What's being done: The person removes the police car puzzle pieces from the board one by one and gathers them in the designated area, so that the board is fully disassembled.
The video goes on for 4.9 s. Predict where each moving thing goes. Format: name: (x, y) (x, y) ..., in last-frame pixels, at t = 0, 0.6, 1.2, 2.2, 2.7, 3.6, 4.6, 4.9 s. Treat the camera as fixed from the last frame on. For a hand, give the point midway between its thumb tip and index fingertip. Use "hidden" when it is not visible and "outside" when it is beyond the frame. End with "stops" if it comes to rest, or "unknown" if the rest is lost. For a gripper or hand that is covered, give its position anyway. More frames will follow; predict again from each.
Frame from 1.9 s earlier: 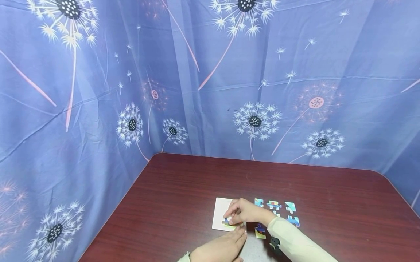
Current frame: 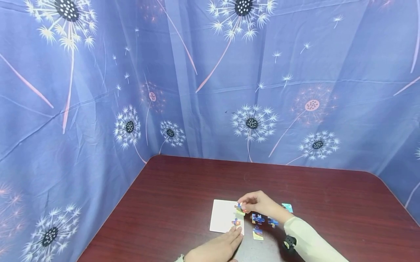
blue, red and yellow puzzle edge piece: (240, 210) (255, 209) (265, 217) (273, 234) (274, 235) stops
left hand: (243, 249) (233, 234) (222, 218) (219, 218) (219, 217) unknown
right hand: (242, 205) (256, 204) (270, 213) (280, 232) (280, 234) (280, 234) (251, 216) (241, 216)

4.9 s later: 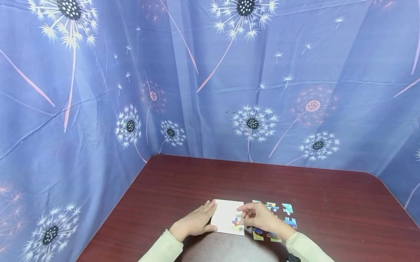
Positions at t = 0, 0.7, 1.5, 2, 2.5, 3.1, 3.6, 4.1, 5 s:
blue, orange and yellow puzzle corner piece: (237, 223) (237, 223) (236, 223) (237, 224) (242, 220) (253, 215) (270, 214) (285, 220) (294, 236)
right hand: (241, 216) (239, 224) (239, 224) (239, 222) (243, 215) (255, 210) (271, 209) (286, 216) (296, 232)

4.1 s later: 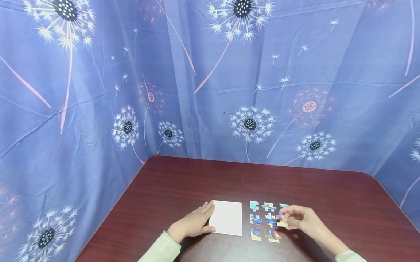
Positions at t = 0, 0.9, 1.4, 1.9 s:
blue, orange and yellow puzzle corner piece: (282, 220) (292, 236) stops
right hand: (284, 216) (293, 231) stops

